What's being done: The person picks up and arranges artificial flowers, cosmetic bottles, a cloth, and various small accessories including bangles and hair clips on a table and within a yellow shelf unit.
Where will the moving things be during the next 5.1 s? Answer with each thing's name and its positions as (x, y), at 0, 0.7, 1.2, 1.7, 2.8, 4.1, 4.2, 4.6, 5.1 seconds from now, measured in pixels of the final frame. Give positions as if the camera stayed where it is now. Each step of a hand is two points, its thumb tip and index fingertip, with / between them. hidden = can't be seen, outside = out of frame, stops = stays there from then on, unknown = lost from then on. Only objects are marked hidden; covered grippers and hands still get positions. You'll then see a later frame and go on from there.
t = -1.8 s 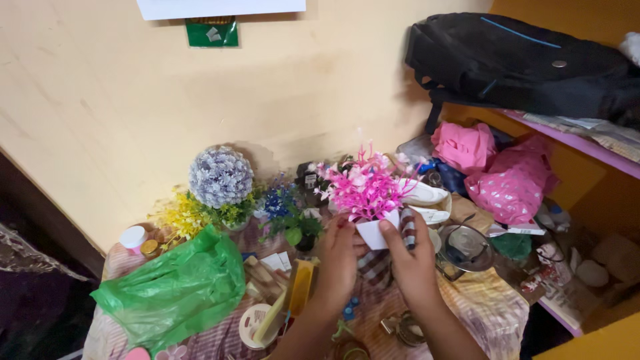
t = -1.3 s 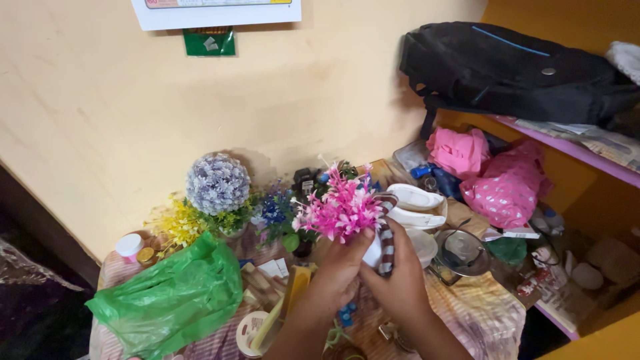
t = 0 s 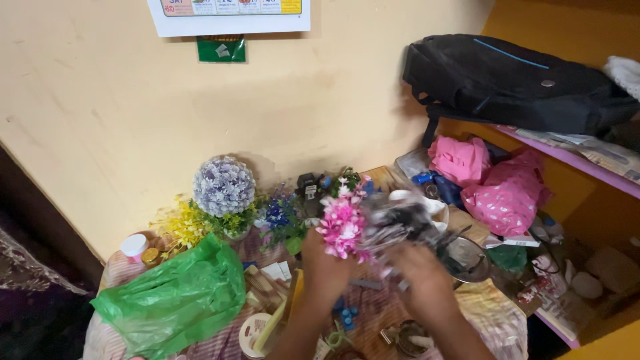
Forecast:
pink artificial flowers in white pot: (342, 224) (348, 240) (363, 267) (328, 221) (339, 227) (340, 230) (342, 229) (365, 223) (442, 234)
brown and white checked cloth: (398, 225) (412, 267) (392, 227) (391, 215) (388, 219) (374, 282) (372, 309) stops
left hand: (359, 246)/(351, 230) (343, 254)/(324, 220) (334, 258)/(343, 227) (350, 248)/(335, 228) (326, 234)/(340, 237) (320, 249)/(329, 241) (323, 245)/(331, 235) (353, 248)/(358, 243) (424, 254)/(428, 248)
right hand: (404, 272)/(389, 238) (432, 263)/(419, 233) (406, 270)/(388, 246) (402, 281)/(380, 246) (400, 275)/(385, 233) (392, 259)/(396, 236) (387, 263)/(391, 235) (375, 272)/(387, 230) (453, 282)/(470, 244)

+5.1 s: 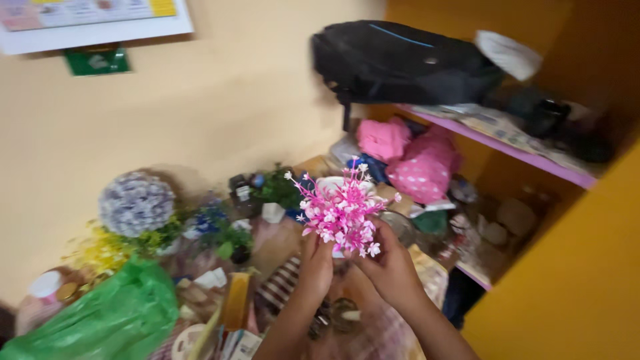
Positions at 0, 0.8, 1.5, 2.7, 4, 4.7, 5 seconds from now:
pink artificial flowers in white pot: (341, 213) (487, 218) outside outside outside stops
left hand: (331, 234)/(336, 227) (458, 235)/(464, 233) outside outside outside outside outside
right hand: (348, 253)/(361, 217) (499, 264)/(512, 233) outside outside outside outside outside

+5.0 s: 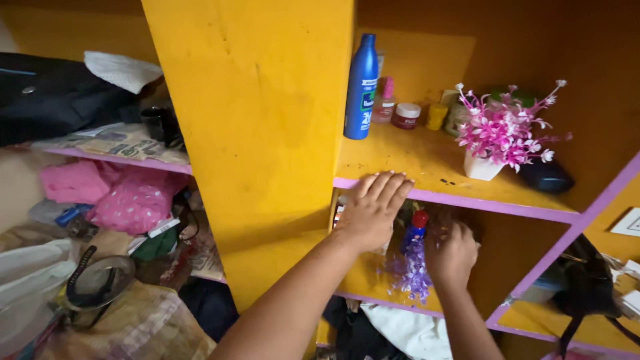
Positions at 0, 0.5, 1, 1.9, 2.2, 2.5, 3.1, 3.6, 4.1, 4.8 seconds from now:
blue spray can with red cap: (416, 230) (416, 230) (418, 229) (422, 226) (418, 237) (435, 248) (423, 145) (403, 131) (403, 131) (390, 112)
left hand: (391, 211)/(409, 177) (387, 232)/(412, 186) (372, 220)/(407, 185) (380, 212)/(409, 181) (382, 211)/(411, 182) (385, 228)/(410, 184) (377, 244)/(390, 183) (385, 249)/(397, 188) (389, 252)/(402, 190) (386, 246)/(400, 189)
right hand: (432, 232)/(445, 216) (414, 229)/(418, 207) (419, 228)/(429, 221) (416, 230)/(427, 216) (416, 246)/(440, 228) (437, 252)/(479, 232) (424, 124)/(464, 98) (409, 107)/(440, 87) (392, 150)/(424, 124) (374, 142)/(406, 121)

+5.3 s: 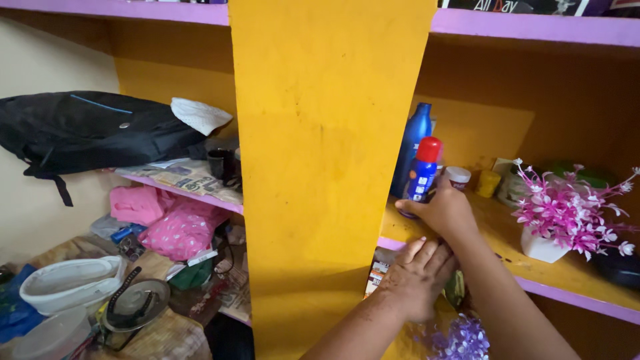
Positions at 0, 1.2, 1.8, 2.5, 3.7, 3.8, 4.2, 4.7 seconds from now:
blue spray can with red cap: (421, 176) (497, 176) (487, 174) (487, 174) (473, 161) (472, 163) (477, 157) (537, 170)
left hand: (426, 314)/(454, 255) (438, 282)/(465, 251) (432, 286)/(464, 256) (454, 229)/(450, 220) (475, 190)/(459, 156) (473, 188)/(459, 156) (473, 184)/(458, 164) (472, 178)/(478, 172)
right hand: (401, 206)/(442, 181) (472, 192)/(513, 188) (478, 198)/(508, 187) (507, 176)/(522, 173) (496, 166)/(506, 168) (491, 168)/(508, 171) (477, 192)/(510, 183) (479, 196)/(497, 189)

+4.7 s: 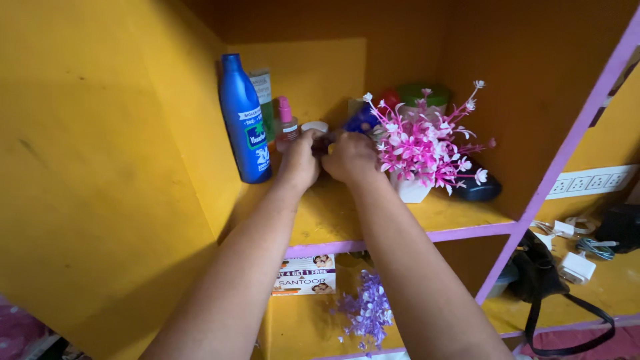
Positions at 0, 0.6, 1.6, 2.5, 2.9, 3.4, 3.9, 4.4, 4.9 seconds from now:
blue spray can with red cap: (368, 115) hidden (340, 138) (297, 125) (315, 95) (312, 87) (329, 108) (332, 111) (324, 124)
left hand: (320, 137)/(324, 129) (321, 142)/(324, 134) (322, 135)/(312, 134) (311, 119)/(290, 111) (301, 113)/(286, 114) (311, 128)/(310, 126) (306, 136)/(298, 136) (304, 161)/(295, 152) (267, 184)/(265, 159)
right hand: (327, 155)/(341, 143) (324, 133)/(343, 130) (355, 138)/(370, 118) (318, 128)/(317, 108) (316, 113)/(342, 108) (319, 118)/(352, 89) (322, 134)/(353, 115) (338, 138)/(355, 123) (323, 142)/(332, 129)

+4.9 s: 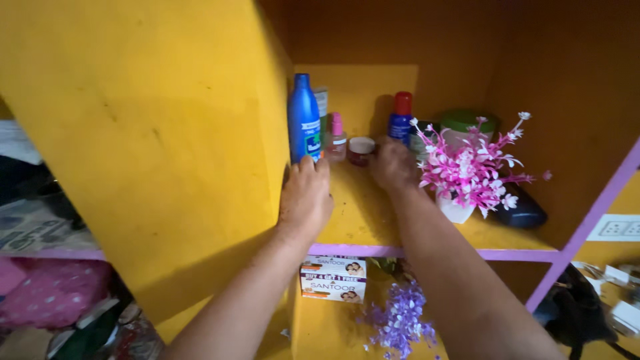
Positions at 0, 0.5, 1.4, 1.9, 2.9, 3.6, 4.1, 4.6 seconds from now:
tall blue coconut oil bottle: (304, 122) (304, 122) (304, 122) (304, 122) (361, 137) (368, 130) (368, 130) (368, 125)
small maroon jar with white lid: (361, 151) (352, 159) (334, 195) (333, 202) (327, 193) (303, 181) (299, 180) (294, 171)
left hand: (319, 189)/(319, 167) (327, 193)/(303, 163) (339, 196)/(309, 164) (355, 206)/(324, 181) (348, 199)/(326, 182) (316, 200)/(320, 188) (318, 200)/(320, 188) (325, 197)/(320, 189)
right hand: (370, 156)/(379, 144) (356, 166)/(364, 142) (342, 155)/(348, 158) (325, 159)/(322, 144) (344, 154)/(376, 136) (341, 175)/(344, 160) (330, 179)/(338, 144) (354, 167)/(369, 163)

